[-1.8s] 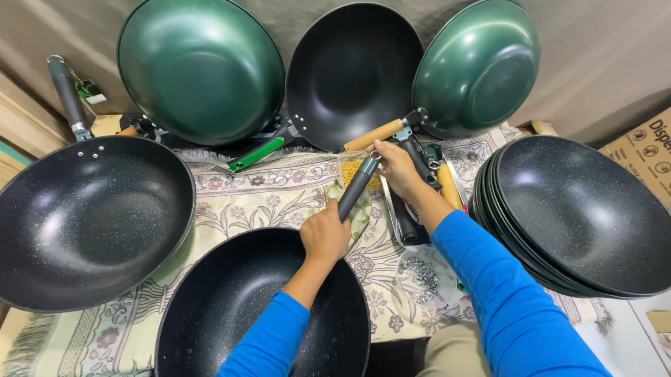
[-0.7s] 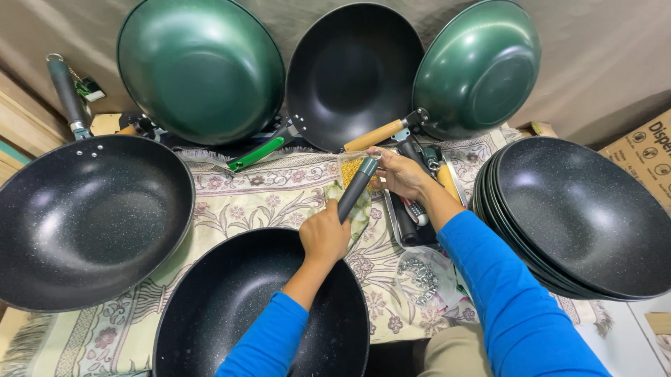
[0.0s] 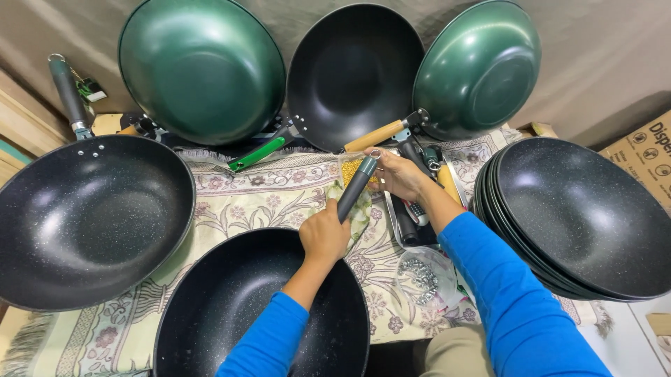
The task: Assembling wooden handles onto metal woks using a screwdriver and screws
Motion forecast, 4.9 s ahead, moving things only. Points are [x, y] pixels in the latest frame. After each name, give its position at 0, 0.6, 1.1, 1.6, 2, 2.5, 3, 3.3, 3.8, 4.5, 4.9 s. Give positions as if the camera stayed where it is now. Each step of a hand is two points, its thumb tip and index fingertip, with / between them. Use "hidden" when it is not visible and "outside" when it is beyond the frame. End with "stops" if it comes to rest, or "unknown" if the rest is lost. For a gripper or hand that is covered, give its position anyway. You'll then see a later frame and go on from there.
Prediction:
black speckled wok with grey handle: [262, 309] [263, 309] [263, 309] [271, 299] [272, 280] stops
tiny gold pin: hidden hidden hidden hidden hidden hidden [361, 153] [365, 153] [375, 150] [415, 181] [449, 199]
left hand: [346, 220]/[335, 214] [345, 220]/[335, 215] [344, 221]/[337, 215] [359, 218]/[352, 213] [381, 201]/[365, 200] [345, 179]/[341, 167] [363, 165]/[359, 161] [364, 165]/[362, 161] [373, 166]/[371, 150] [411, 185]/[407, 183] [447, 202]/[442, 204]
right hand: [380, 148]/[364, 148] [380, 145]/[366, 149] [380, 146]/[368, 153] [393, 155]/[391, 160] [375, 151]/[375, 149] [358, 166]/[359, 168] [368, 154]/[367, 154] [372, 151]/[373, 148] [382, 146]/[382, 144] [424, 195]/[418, 179] [452, 217]/[441, 209]

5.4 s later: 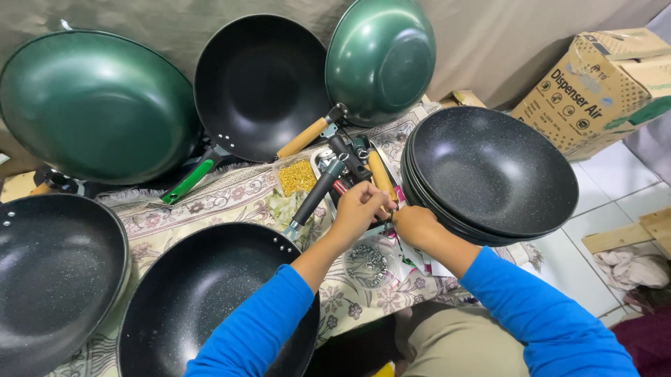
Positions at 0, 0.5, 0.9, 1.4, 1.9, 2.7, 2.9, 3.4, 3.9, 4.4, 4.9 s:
small pink and white label: hidden hidden hidden hidden hidden hidden hidden hidden [383, 216] [397, 217] [380, 207]
left hand: [387, 194]/[385, 201] [394, 213]/[391, 217] [393, 213]/[390, 217] [391, 212]/[390, 214] [393, 211]/[392, 213] [386, 208]/[384, 214] [387, 209]/[384, 215] [385, 211]/[383, 217] [368, 198]/[369, 204] [372, 195]/[369, 200] [366, 200]/[369, 206]
right hand: [404, 224]/[405, 228] [399, 222]/[408, 232] [410, 227]/[412, 233] [412, 231]/[412, 234] [410, 233]/[410, 234] [406, 250]/[407, 231] [409, 238]/[409, 230] [410, 234]/[407, 227] [383, 219]/[388, 211] [409, 217]/[397, 203] [390, 206]/[377, 186]

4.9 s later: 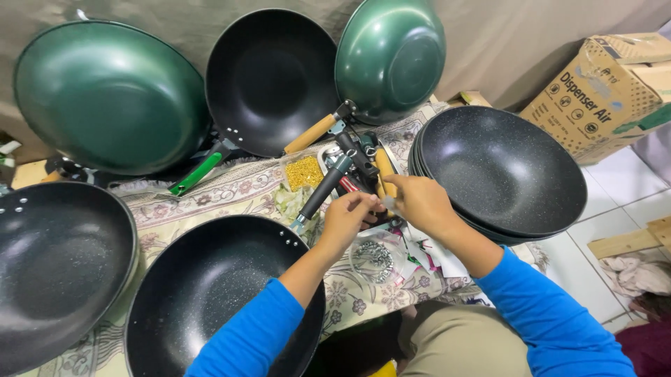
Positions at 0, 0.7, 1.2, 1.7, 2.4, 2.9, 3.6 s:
small pink and white label: [389, 203] [260, 214] [232, 220] [254, 247] [260, 249] [259, 253] [262, 259]
left hand: [376, 196]/[378, 202] [262, 229]/[269, 228] [219, 239]/[239, 232] [230, 254]/[248, 249] [233, 249]/[251, 268] [235, 253]/[247, 276] [242, 256]/[257, 275]
right hand: [399, 202]/[386, 182] [268, 218]/[271, 223] [234, 241]/[224, 237] [256, 229]/[231, 222] [252, 239]/[249, 240] [257, 215]/[252, 214] [247, 245]/[244, 243]

